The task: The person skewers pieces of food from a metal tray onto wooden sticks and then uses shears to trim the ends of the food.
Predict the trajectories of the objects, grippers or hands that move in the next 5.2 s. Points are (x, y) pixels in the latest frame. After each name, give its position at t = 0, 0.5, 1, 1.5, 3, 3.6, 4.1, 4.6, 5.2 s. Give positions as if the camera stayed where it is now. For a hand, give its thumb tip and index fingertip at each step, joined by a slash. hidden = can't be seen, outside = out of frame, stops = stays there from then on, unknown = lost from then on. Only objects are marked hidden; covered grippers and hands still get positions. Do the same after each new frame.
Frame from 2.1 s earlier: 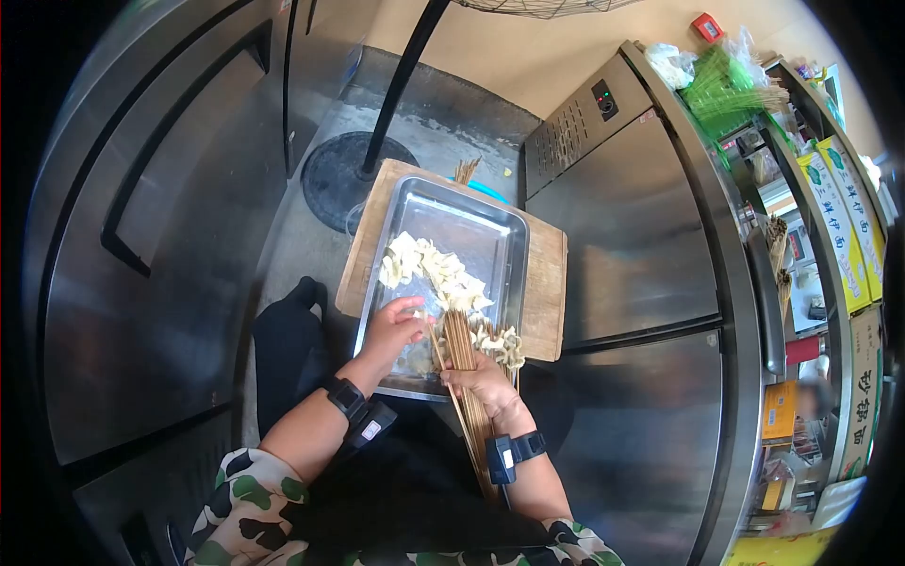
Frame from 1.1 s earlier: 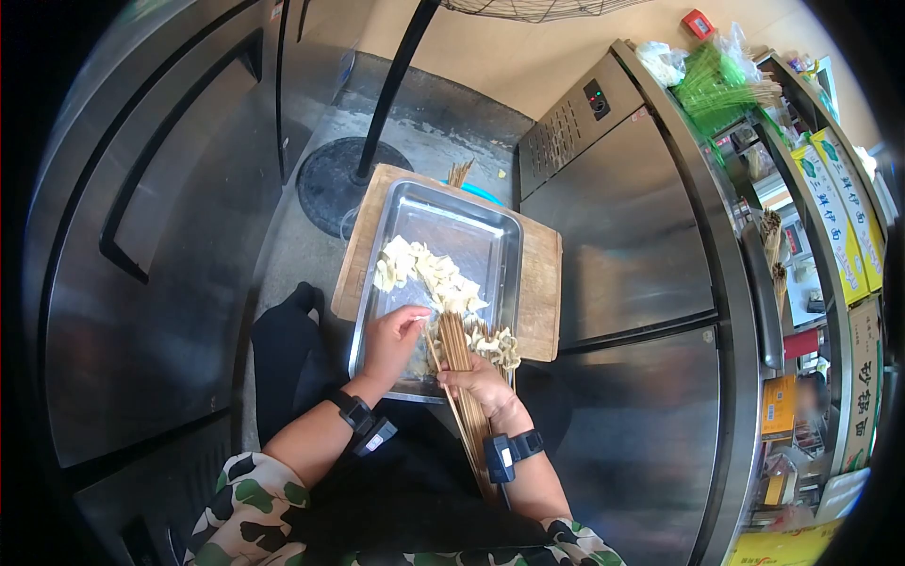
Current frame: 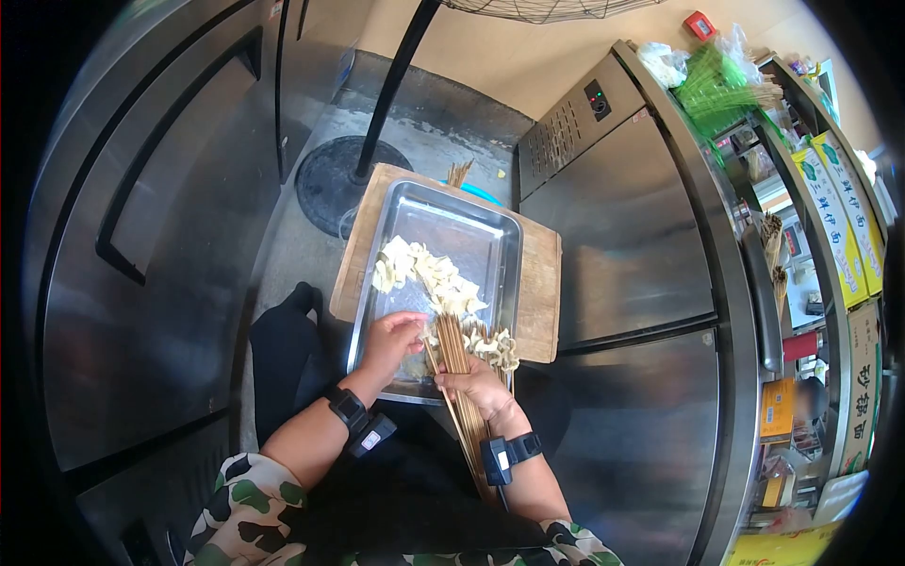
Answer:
bundle of wooden skewers: (464, 402) (464, 402) (464, 402) (465, 402) (475, 404) (508, 404) (493, 407) stops
pale food slice: (427, 337) (428, 339) (425, 336) (425, 337) (444, 357) (464, 359) hidden hidden hidden
left hand: (418, 323)/(424, 321) (421, 333)/(424, 333) (419, 325)/(423, 325) (417, 322)/(417, 319) (445, 352)/(438, 346) (471, 348)/(467, 346) (473, 335)/(471, 340) (465, 333)/(462, 337) (463, 335)/(460, 337)

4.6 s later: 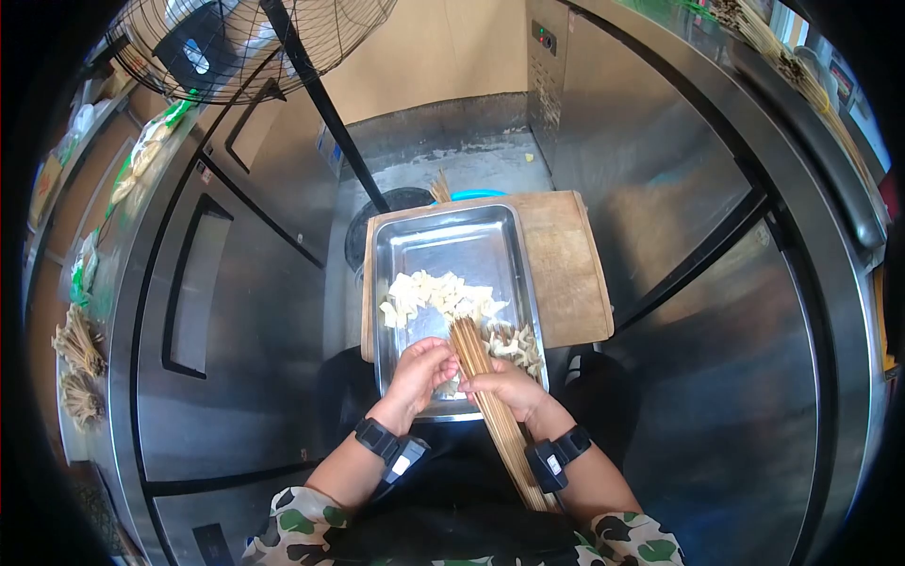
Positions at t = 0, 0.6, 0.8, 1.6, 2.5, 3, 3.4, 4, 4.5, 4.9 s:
pile of pale food slices: (438, 296) (438, 296) (438, 296) (438, 296) (438, 296) (447, 293) (449, 330) (458, 320) (420, 350) (420, 350)
left hand: (450, 344)/(451, 349) (450, 346)/(449, 349) (449, 347)/(449, 346) (447, 338)/(448, 341) (434, 337)/(437, 332) (414, 300)/(422, 274) (432, 351)/(429, 332) (448, 321)/(457, 298) (409, 338)/(410, 329) (408, 346)/(413, 344)

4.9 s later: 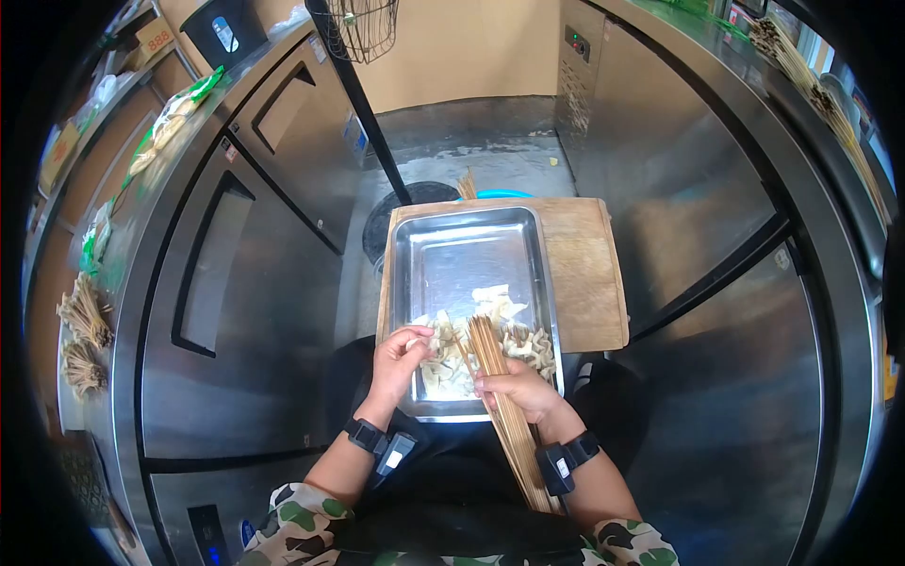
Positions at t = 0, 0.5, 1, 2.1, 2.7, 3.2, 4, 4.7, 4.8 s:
pale food slice: (421, 327) (442, 331) (450, 332) (455, 344) (458, 349) (467, 364) hidden hidden hidden
left hand: (426, 340)/(431, 338) (435, 331)/(440, 321) (442, 329)/(449, 322) (455, 342)/(457, 343) (452, 335)/(457, 334) (463, 357)/(464, 353) (455, 342)/(461, 346) (456, 363)/(462, 364) (462, 380)/(469, 381)
right hand: (478, 384)/(478, 378) (476, 385)/(476, 381) (473, 387)/(475, 380) (476, 389)/(479, 380) (474, 389)/(478, 381) (475, 386)/(475, 376) (476, 382)/(469, 370) (494, 381)/(471, 357) (494, 379)/(472, 350)

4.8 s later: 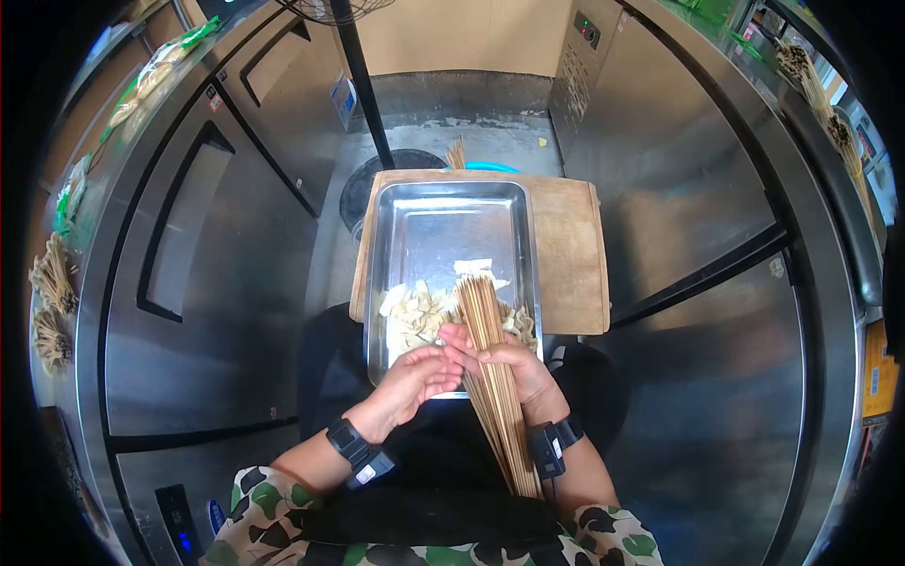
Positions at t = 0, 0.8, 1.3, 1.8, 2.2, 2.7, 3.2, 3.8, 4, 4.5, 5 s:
bundle of wooden skewers: (496, 382) (496, 386) (495, 386) (495, 386) (494, 387) (490, 387) (489, 389) (477, 400) (470, 400) (458, 397) (460, 392)
left hand: (443, 356)/(451, 357) (482, 388)/(494, 382) (481, 384)/(490, 384) (469, 364)/(474, 364) (463, 349)/(470, 346) (456, 357)/(459, 357) (457, 342)/(484, 347) (471, 359)/(483, 358) (461, 362)/(480, 354) (445, 364)/(476, 347) (451, 354)/(476, 344)
right hand: (480, 356)/(457, 325) (476, 358)/(456, 330) (476, 360)/(452, 334) (479, 356)/(456, 322) (477, 358)/(456, 319) (469, 356)/(455, 328) (471, 339)/(458, 317) (498, 398)/(491, 387) (493, 408)/(489, 409) (478, 383)/(478, 384) (471, 363)/(473, 364)

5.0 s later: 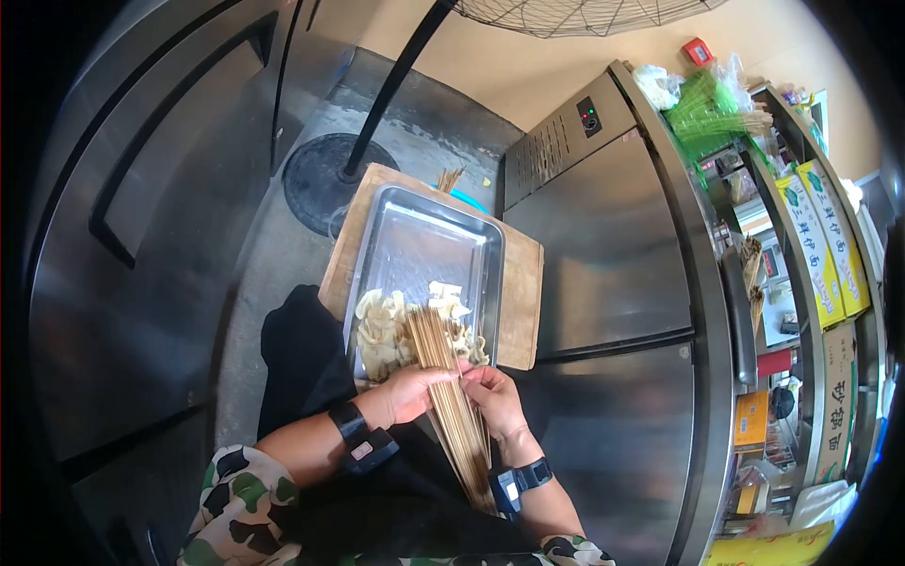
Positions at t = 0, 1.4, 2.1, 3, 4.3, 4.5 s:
bundle of wooden skewers: (450, 405) (466, 411) (469, 410) (487, 410) (495, 410) (495, 409)
left hand: (453, 371)/(466, 364) (447, 358)/(453, 354) (442, 357)/(441, 358) (468, 360)/(466, 347) (379, 369)/(391, 357) (397, 368)/(407, 359)
right hand: (463, 381)/(464, 381) (449, 382)/(446, 371) (455, 383)/(452, 363) (481, 384)/(473, 356) (485, 381)/(482, 362) (484, 379)/(480, 361)

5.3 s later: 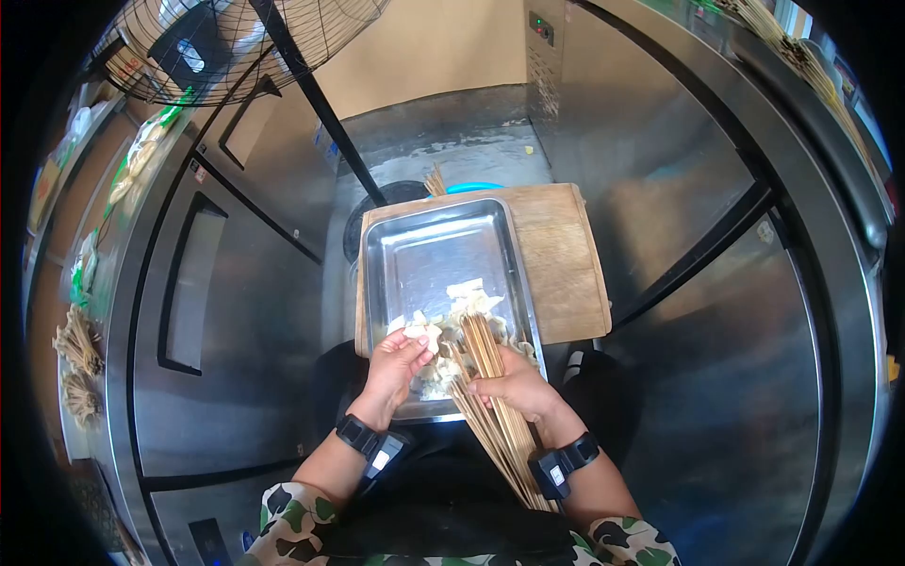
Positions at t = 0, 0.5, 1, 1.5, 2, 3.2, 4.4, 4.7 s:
pale food slice: (423, 334) (438, 333) (431, 332) (444, 369) (460, 384) (434, 342) (446, 345) (447, 350)
left hand: (425, 337)/(427, 330) (439, 338)/(442, 334) (432, 336)/(429, 330) (443, 372)/(447, 365) (459, 380)/(460, 376) (425, 340)/(429, 335) (440, 337)/(442, 332) (440, 338)/(448, 336)

